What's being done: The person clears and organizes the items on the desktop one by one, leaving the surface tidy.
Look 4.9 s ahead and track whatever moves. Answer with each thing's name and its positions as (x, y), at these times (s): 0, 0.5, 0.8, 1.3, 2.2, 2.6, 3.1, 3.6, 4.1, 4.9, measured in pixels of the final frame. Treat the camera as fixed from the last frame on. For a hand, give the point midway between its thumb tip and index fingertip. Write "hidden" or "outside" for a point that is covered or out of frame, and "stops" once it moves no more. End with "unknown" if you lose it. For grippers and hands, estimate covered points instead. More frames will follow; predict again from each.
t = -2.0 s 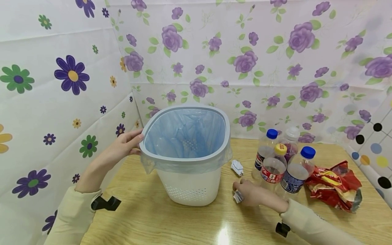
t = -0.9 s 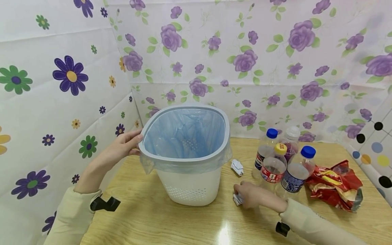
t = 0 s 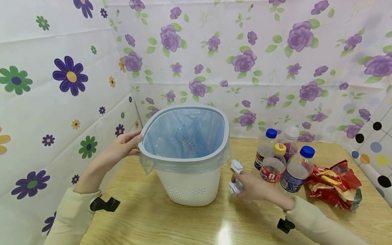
crumpled white paper ball: (235, 187) (236, 182) (237, 180) (237, 176) (239, 167) (241, 161) (243, 153) (244, 150) (243, 147) (243, 143)
right hand: (232, 188) (231, 184) (231, 182) (231, 177) (232, 166) (234, 160) (236, 152) (237, 150) (236, 146) (236, 143)

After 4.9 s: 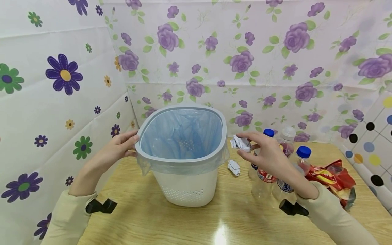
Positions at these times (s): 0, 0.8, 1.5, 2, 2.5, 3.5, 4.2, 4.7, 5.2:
crumpled white paper ball: (241, 144) (239, 139) (237, 135) (235, 133) (229, 130) (217, 124) (209, 117) (202, 118) (201, 149)
right hand: (234, 143) (233, 138) (231, 135) (228, 132) (224, 130) (214, 125) (208, 118) (201, 120) (196, 119)

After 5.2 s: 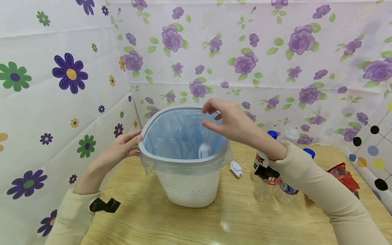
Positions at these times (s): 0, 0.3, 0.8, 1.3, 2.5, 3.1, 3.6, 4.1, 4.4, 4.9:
right hand: (200, 119) (208, 119) (224, 118) (233, 129) (229, 154) (229, 158) (229, 162) (228, 165) (228, 165) (227, 170)

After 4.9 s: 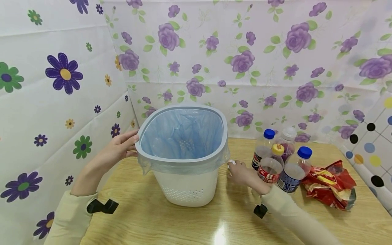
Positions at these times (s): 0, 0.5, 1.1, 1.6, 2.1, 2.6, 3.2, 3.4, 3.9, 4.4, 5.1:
crumpled white paper ball: (232, 165) (231, 165) (229, 182) (230, 181) (229, 175) (229, 169) (230, 168) (231, 166) (232, 165) (233, 163) (233, 161)
right hand: (225, 169) (225, 171) (226, 180) (227, 182) (224, 173) (225, 168) (227, 166) (228, 165) (229, 164) (229, 161) (229, 159)

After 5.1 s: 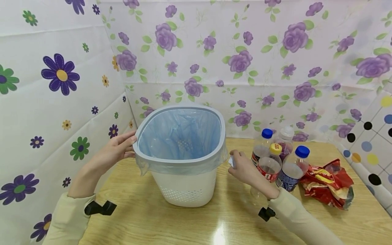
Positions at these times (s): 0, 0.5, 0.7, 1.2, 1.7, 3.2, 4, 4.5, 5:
crumpled white paper ball: (231, 161) (231, 161) (230, 160) (230, 160) (230, 159) (233, 151) (236, 146) (237, 142) (239, 138)
right hand: (227, 159) (226, 159) (225, 159) (224, 158) (224, 156) (224, 146) (229, 142) (231, 138) (232, 135)

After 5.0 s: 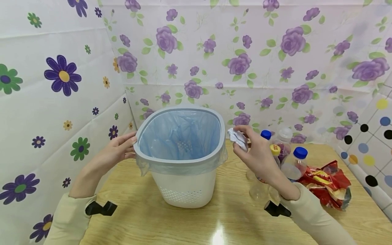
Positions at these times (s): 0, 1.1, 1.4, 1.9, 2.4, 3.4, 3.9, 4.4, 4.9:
crumpled white paper ball: (238, 139) (237, 138) (237, 136) (234, 134) (226, 132) hidden hidden hidden hidden
right hand: (231, 136) (228, 136) (228, 135) (225, 132) (217, 131) (211, 127) (228, 126) (248, 132) (261, 139)

